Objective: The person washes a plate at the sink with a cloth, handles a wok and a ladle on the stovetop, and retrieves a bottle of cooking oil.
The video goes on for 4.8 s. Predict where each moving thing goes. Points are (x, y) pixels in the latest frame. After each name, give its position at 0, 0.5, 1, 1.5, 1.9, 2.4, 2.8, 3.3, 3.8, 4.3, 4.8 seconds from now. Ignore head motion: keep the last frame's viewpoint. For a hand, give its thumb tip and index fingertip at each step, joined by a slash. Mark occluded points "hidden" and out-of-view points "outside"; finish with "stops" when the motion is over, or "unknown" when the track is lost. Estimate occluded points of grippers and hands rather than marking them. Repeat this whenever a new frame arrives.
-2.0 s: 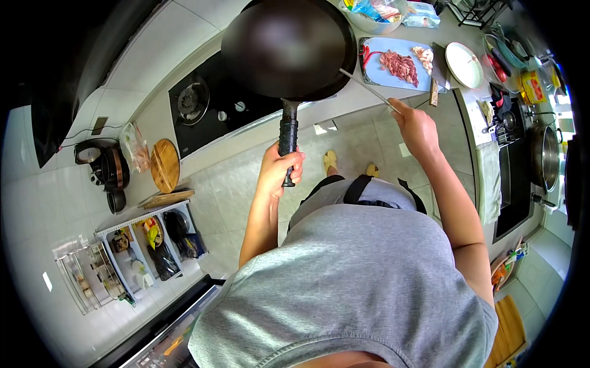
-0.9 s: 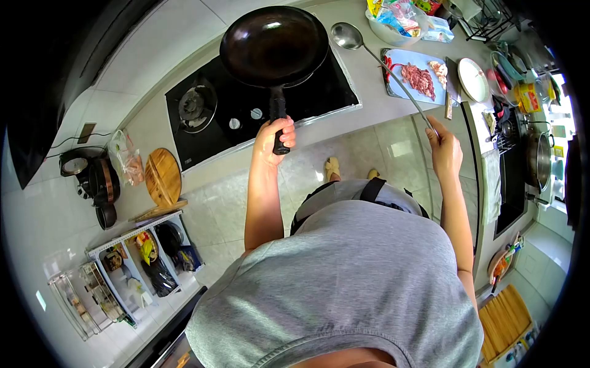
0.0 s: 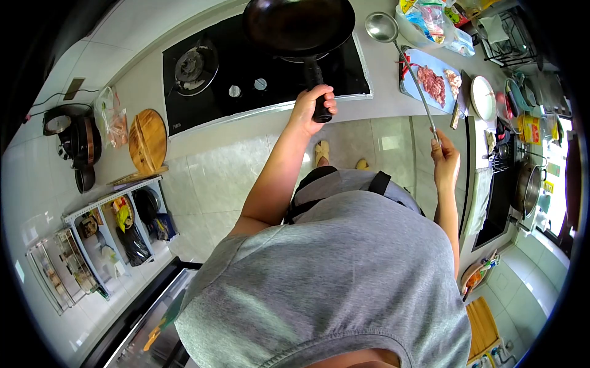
long steel ladle: (410, 70) (379, 52) (336, 43) (327, 47) (335, 53) stops
left hand: (328, 88)/(325, 91) (291, 92)/(302, 96) (274, 102)/(278, 98) (264, 98)/(265, 92) (263, 71)/(259, 63) (439, 65)/(438, 57) (510, 105)/(510, 105) (507, 124)/(509, 122) (508, 124)/(511, 122) (503, 126)/(505, 125) (487, 137)/(489, 135)
right hand: (433, 142)/(435, 133) (417, 118)/(416, 102) (383, 81)/(374, 67) (373, 88)/(363, 72) (389, 101)/(382, 81) (525, 137)/(525, 130) (558, 149)/(557, 149) (557, 129)/(556, 130) (557, 134)/(556, 137) (561, 134)/(564, 134) (556, 126)/(555, 128)

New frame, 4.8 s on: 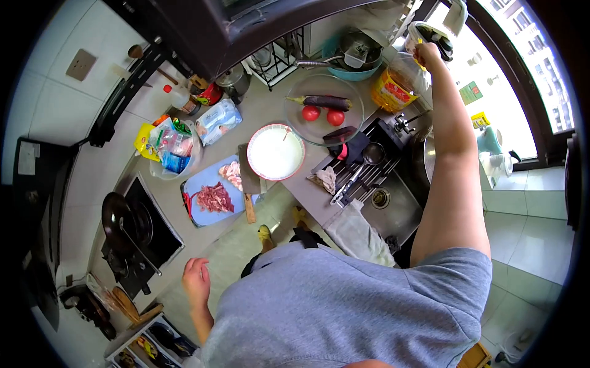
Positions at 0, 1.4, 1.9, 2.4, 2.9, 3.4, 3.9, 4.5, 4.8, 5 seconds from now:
cooking oil bottle with yellow cap: (400, 84) (172, 303) (146, 316) (139, 309) (130, 292) (127, 284) (123, 281) (120, 279) stops
left hand: (203, 268)/(205, 263) (164, 320)/(166, 309) (145, 336)/(142, 324) (133, 324)/(135, 315) (124, 307)/(130, 304) (122, 302)/(128, 301) (116, 298)/(124, 298) (113, 297)/(122, 297) stops
right hand: (414, 45)/(415, 51) outside (109, 353)/(110, 348) (122, 329)/(102, 315) (113, 309)/(102, 291) (107, 293)/(102, 275) (102, 287)/(99, 267) (102, 283)/(99, 265) stops

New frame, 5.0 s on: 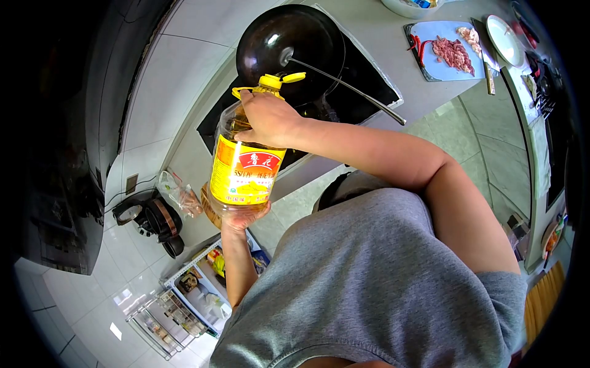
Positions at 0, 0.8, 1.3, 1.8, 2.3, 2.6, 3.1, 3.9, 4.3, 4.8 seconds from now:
cooking oil bottle with yellow cap: (249, 151) (247, 152) (248, 157) (251, 161) (252, 161) (251, 159) (247, 160) (263, 227) (306, 279) (386, 310)
left hand: (234, 182)/(257, 181) (239, 183)/(258, 177) (242, 186)/(261, 181) (244, 190)/(262, 185) (245, 190)/(262, 185) (244, 189)/(263, 183) (246, 183)/(265, 172) (272, 216)/(286, 198) (308, 258)/(320, 239) (371, 287)/(385, 270)
right hand: (241, 137)/(248, 100) (234, 143)/(232, 98) (237, 149)/(235, 103) (240, 155)/(237, 108) (241, 156)/(238, 108) (240, 156)/(237, 109) (236, 164)/(222, 119) (253, 270)/(236, 256) (307, 313)/(294, 306) (392, 343)/(385, 338)

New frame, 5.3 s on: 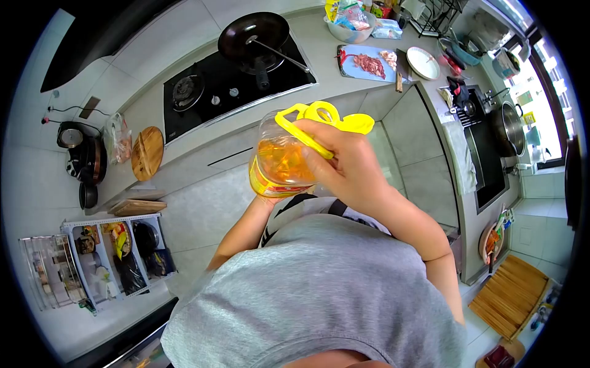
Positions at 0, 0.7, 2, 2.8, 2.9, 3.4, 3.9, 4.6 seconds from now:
cooking oil bottle with yellow cap: (290, 155) (304, 131) (502, 87) (497, 64) (494, 67) (489, 75) stops
left hand: (279, 147)/(301, 138) (293, 130)/(306, 117) (376, 107)/(375, 111) (389, 83)/(386, 88) (388, 82)/(384, 86) (388, 70)/(384, 76) (397, 77)/(395, 81) (395, 84)/(392, 87)
right hand: (309, 155)/(297, 129) (311, 103)/(306, 82) (530, 55)/(530, 51) (517, 48)/(517, 45) (514, 50)/(514, 46) (507, 59)/(508, 56) (514, 65)/(518, 71) (501, 59)/(505, 57)

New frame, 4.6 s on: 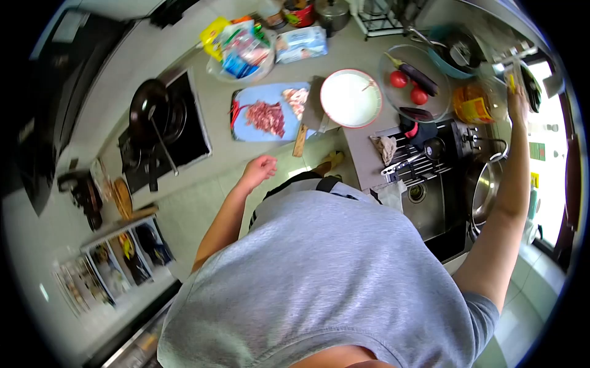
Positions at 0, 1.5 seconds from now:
left hand: (273, 164)/(275, 163) (239, 180)/(239, 175)
right hand: (509, 87)/(517, 83) (340, 186)/(337, 174)

